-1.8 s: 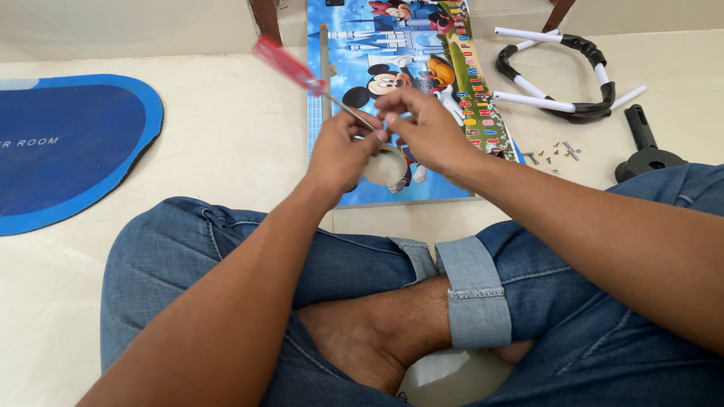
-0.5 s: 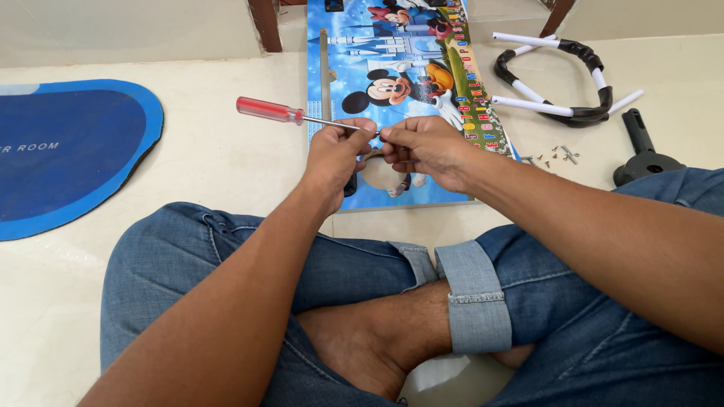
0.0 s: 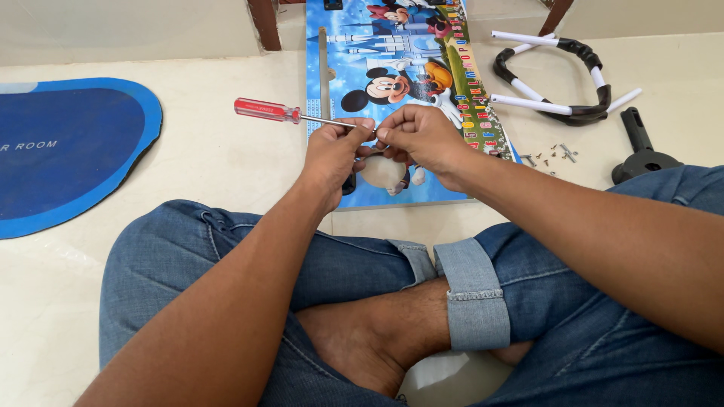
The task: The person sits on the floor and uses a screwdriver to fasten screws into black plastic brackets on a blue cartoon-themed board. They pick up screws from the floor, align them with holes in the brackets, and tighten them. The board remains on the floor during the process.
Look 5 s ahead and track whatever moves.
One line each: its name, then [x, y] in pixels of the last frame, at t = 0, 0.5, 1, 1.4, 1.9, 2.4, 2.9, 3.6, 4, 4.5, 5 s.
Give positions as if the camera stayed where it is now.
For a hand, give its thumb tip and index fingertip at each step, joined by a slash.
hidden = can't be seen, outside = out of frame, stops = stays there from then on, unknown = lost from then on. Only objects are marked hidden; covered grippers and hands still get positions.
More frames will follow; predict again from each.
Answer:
red-handled screwdriver: [299, 115] [298, 112] [301, 108] [303, 112] [280, 114] [295, 106] [315, 89] [395, 107] [489, 98] [508, 114] [483, 113]
blue cartoon board: [398, 95] [398, 95] [398, 95] [398, 95] [398, 95] [398, 95] [398, 95] [398, 95] [398, 95] [402, 95] [371, 98]
left hand: [371, 123]/[372, 128] [375, 125]/[373, 128] [376, 122]/[373, 126] [372, 120]/[374, 122] [349, 121]/[350, 118] [360, 125]/[361, 125] [365, 129]/[364, 131] [404, 160]/[385, 168] [362, 128]/[357, 128] [319, 125]/[324, 137] [283, 119]/[276, 139]
right hand: [380, 133]/[382, 135] [379, 130]/[383, 136] [384, 125]/[384, 145] [391, 116]/[391, 140] [459, 113]/[464, 115] [527, 149]/[531, 147] [507, 115]/[516, 114] [421, 99]/[411, 109] [481, 67]/[479, 89] [507, 90]/[501, 110] [480, 85]/[473, 109]

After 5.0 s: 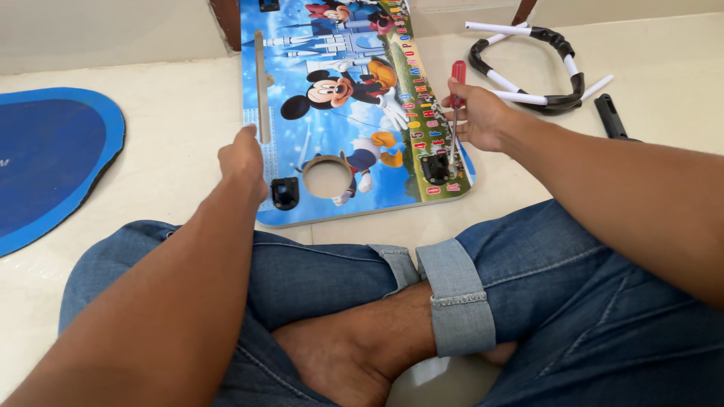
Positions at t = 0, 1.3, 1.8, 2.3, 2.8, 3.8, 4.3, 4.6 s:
red-handled screwdriver: [456, 110] [432, 116] [433, 105] stops
left hand: [250, 126]/[245, 146] [384, 155]/[384, 143] [409, 181]/[403, 141] [413, 181]/[398, 135] [353, 163]/[323, 147] [345, 140]/[291, 133] [316, 134]/[323, 141] [284, 139]/[304, 132]
right hand: [452, 81]/[446, 105] [431, 102]/[422, 69] [437, 87]/[428, 61] [439, 88]/[431, 62] [436, 92]/[430, 63] [434, 97]/[430, 71] [436, 94]/[435, 68] [436, 93]/[433, 66]

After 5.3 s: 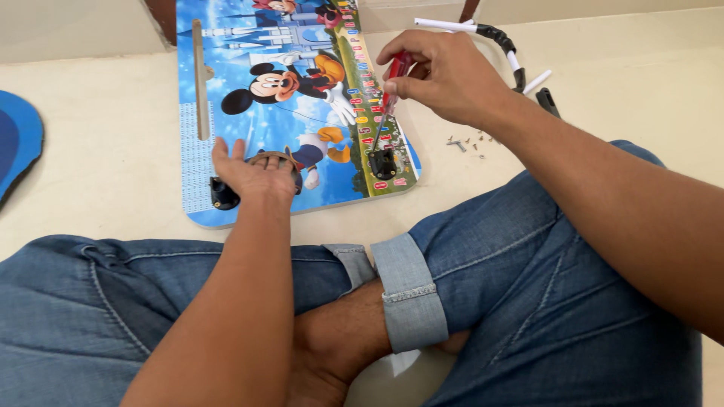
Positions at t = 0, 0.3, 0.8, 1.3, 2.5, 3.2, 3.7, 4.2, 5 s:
red-handled screwdriver: [388, 102] [387, 103] [383, 106] [376, 110] [385, 103] stops
left hand: [219, 143]/[242, 140] [252, 135]/[262, 148] [285, 131]/[286, 118] [372, 109]/[374, 91] [388, 108]/[390, 93] [403, 104]/[378, 89] [392, 108]/[383, 85] [393, 108]/[383, 98] [393, 114]/[376, 104]
right hand: [388, 87]/[385, 62] [387, 90]/[383, 64] [380, 93]/[377, 68] [371, 89]/[362, 68] [387, 83]/[388, 68] [385, 73]/[378, 61] [382, 68]/[381, 53] [393, 60]/[394, 43] [379, 69]/[385, 56]

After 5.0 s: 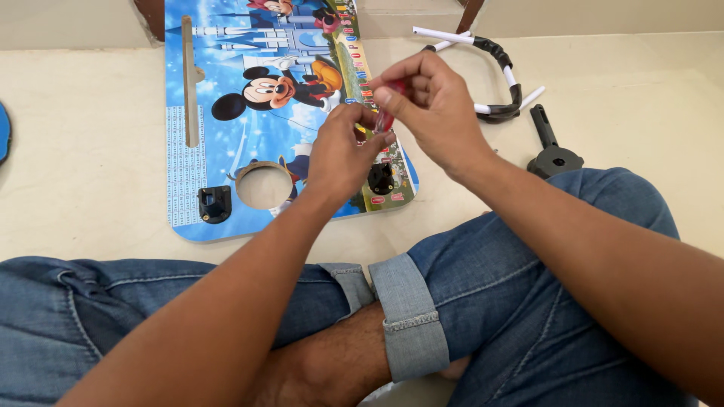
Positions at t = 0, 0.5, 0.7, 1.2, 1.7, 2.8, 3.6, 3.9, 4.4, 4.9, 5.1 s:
left hand: [393, 137]/[375, 125] [389, 132]/[384, 117] [386, 134]/[377, 121] [390, 131]/[383, 113] [392, 138]/[363, 129] [383, 133]/[377, 120] [386, 135]/[366, 126] [388, 132]/[377, 112] [385, 133]/[365, 124] [383, 130]/[381, 108] [385, 133]/[366, 126]
right hand: [383, 94]/[389, 80] [396, 81]/[388, 67] [395, 83]/[392, 67] [394, 80]/[388, 73] [376, 97]/[379, 84] [387, 87]/[372, 69] [388, 82]/[372, 71] [379, 94]/[374, 79] [381, 90]/[376, 68] [384, 86]/[369, 70] [385, 81]/[369, 69]

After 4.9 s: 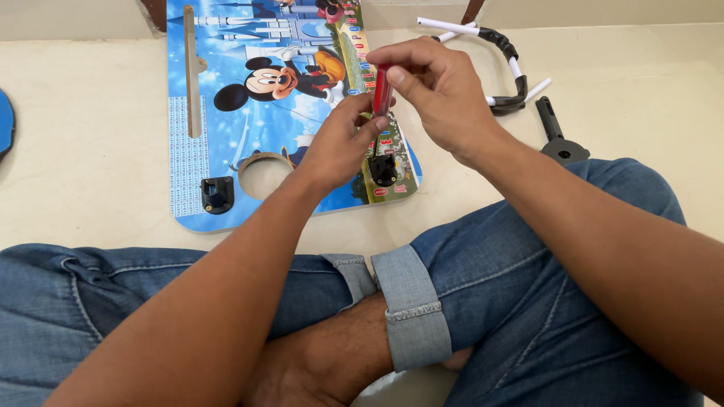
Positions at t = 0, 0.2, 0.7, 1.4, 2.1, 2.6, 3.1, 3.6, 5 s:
red-handled screwdriver: [379, 113] [378, 113] [384, 112] [389, 105] [386, 101] [386, 104] [390, 110] [391, 120] [377, 142]
left hand: [389, 119]/[387, 98] [391, 122]/[372, 115] [390, 118]/[386, 98] [394, 111]/[395, 83] [404, 91]/[396, 67] [405, 95]/[389, 81] [399, 96]/[398, 82] [392, 114]/[400, 81] [386, 147]/[363, 131]
right hand: [391, 73]/[376, 57] [392, 68]/[376, 56] [399, 64]/[380, 53] [407, 58]/[381, 47] [400, 66]/[392, 50] [386, 80]/[391, 69] [399, 72]/[395, 59] [406, 92]/[391, 80] [404, 108]/[379, 106]

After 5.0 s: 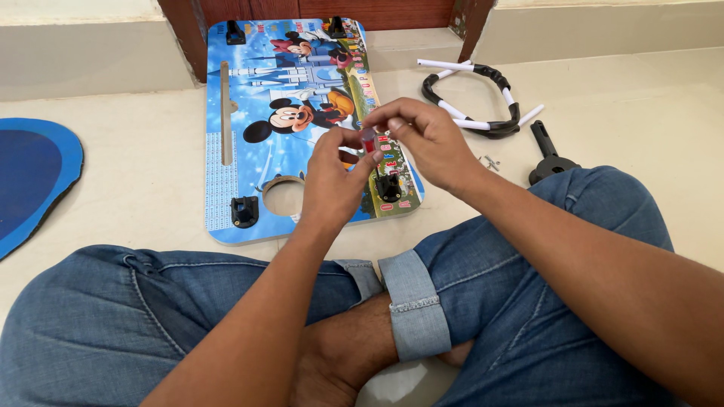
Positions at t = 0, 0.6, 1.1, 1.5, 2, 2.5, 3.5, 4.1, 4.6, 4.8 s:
red-handled screwdriver: [371, 151] [331, 162] [318, 160] [301, 164] [303, 163] [315, 162] [363, 155] [357, 162] [364, 170] [363, 171]
blue cartoon board: [304, 127] [304, 127] [304, 127] [304, 127] [304, 127] [304, 127] [304, 127] [280, 131] stops
small metal screw: hidden hidden hidden hidden hidden hidden [382, 184] [362, 191] hidden hidden
left hand: [379, 155]/[360, 144] [335, 142]/[311, 156] [312, 133]/[302, 163] [272, 143]/[280, 160] [276, 144]/[277, 160] [301, 135]/[293, 143] [364, 145]/[357, 128] [362, 155]/[358, 139] [375, 172]/[364, 157] [369, 178]/[363, 165]
right hand: [390, 123]/[370, 123] [374, 186]/[377, 171] [370, 178]/[374, 174] [378, 154]/[385, 147] [446, 177]/[442, 174] [454, 178]/[455, 177] [394, 182]/[386, 183] [374, 184]/[370, 190] [380, 121]/[371, 131] [370, 144]/[376, 143]

